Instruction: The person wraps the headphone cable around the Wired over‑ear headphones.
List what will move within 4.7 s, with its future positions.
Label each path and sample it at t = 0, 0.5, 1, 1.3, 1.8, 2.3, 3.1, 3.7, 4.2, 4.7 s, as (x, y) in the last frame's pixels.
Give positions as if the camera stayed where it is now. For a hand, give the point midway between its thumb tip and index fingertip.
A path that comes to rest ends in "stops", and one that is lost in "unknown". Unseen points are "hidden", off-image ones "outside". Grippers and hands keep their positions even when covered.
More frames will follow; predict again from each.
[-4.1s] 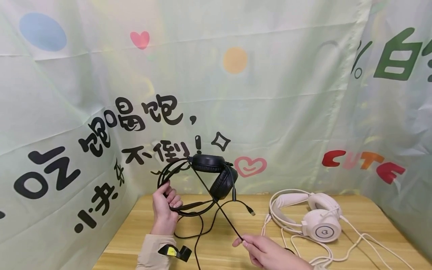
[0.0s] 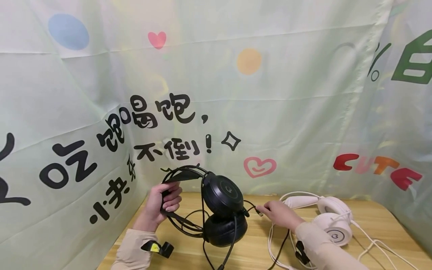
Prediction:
black wired over-ear headphones: (211, 208) (222, 213) (226, 219) (227, 218) (224, 215) (222, 213) (215, 208) (212, 203) (207, 192) (207, 187)
left hand: (176, 189) (189, 194) (199, 199) (208, 197) (208, 196) (204, 196) (195, 193) (191, 188) (182, 183) (181, 181)
right hand: (267, 213) (267, 196) (257, 180) (254, 177) (256, 175) (248, 176) (255, 173) (250, 176) (236, 191) (227, 202)

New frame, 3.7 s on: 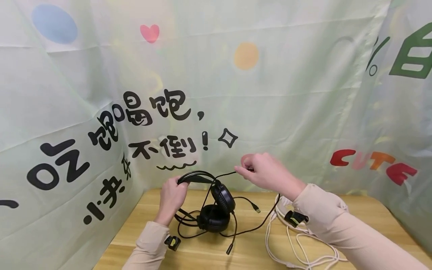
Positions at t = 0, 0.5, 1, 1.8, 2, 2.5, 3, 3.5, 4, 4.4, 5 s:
black wired over-ear headphones: (209, 202) (203, 191) (203, 186) (204, 183) (204, 181) (203, 180) (202, 178) (203, 176) (201, 177) (199, 175) (200, 171)
left hand: (187, 186) (179, 181) (177, 180) (178, 176) (178, 175) (176, 174) (175, 171) (176, 170) (173, 170) (167, 173) (168, 171)
right hand: (247, 174) (234, 190) (224, 201) (220, 209) (218, 214) (215, 222) (218, 223) (222, 228) (219, 243) (224, 244) (232, 244)

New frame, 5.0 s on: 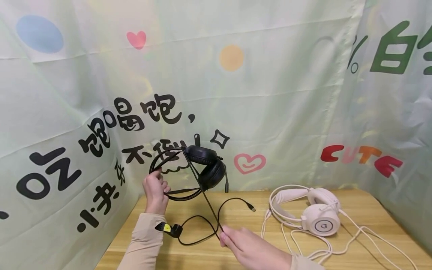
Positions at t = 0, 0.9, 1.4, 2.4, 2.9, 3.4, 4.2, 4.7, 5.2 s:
black wired over-ear headphones: (192, 173) (199, 169) (202, 167) (198, 170) (197, 169) (202, 178) (214, 203) (219, 213) (220, 225)
left hand: (161, 175) (167, 171) (169, 170) (164, 173) (164, 174) (169, 178) (180, 190) (186, 194) (190, 200)
right hand: (225, 243) (237, 234) (238, 232) (241, 232) (242, 236) (245, 234) unknown

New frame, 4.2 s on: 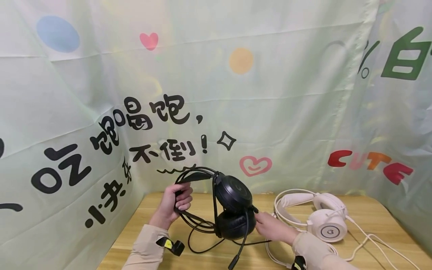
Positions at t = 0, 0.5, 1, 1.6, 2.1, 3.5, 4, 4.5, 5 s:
black wired over-ear headphones: (220, 204) (225, 214) (226, 226) (226, 231) (224, 234) (212, 233) (212, 230) (211, 219) (211, 209)
left hand: (187, 190) (192, 194) (197, 200) (201, 205) (203, 208) (205, 207) (201, 206) (194, 198) (188, 193)

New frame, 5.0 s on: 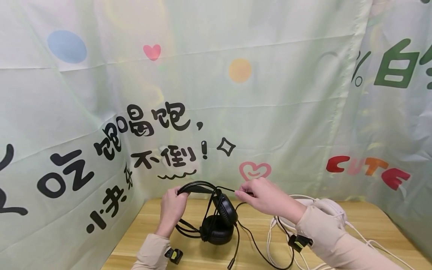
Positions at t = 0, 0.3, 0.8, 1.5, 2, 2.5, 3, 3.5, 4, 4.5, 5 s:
black wired over-ear headphones: (211, 213) (209, 208) (204, 203) (200, 198) (198, 196) (198, 194) (199, 193) (201, 193) (200, 190) (202, 187) (207, 186)
left hand: (189, 197) (186, 196) (181, 193) (175, 191) (171, 190) (170, 189) (172, 188) (172, 188) (171, 186) (174, 183) (176, 186)
right hand: (245, 199) (243, 198) (244, 197) (246, 198) (250, 195) (242, 206) (234, 217) (229, 226) (227, 230) (226, 234) (227, 241)

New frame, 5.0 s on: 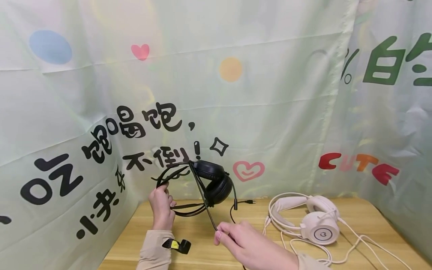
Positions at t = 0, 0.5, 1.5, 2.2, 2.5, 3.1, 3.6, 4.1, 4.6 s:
right hand: (219, 242) (220, 245) (229, 235) (230, 234) (230, 234) (233, 236) (235, 237) (237, 239) (241, 242)

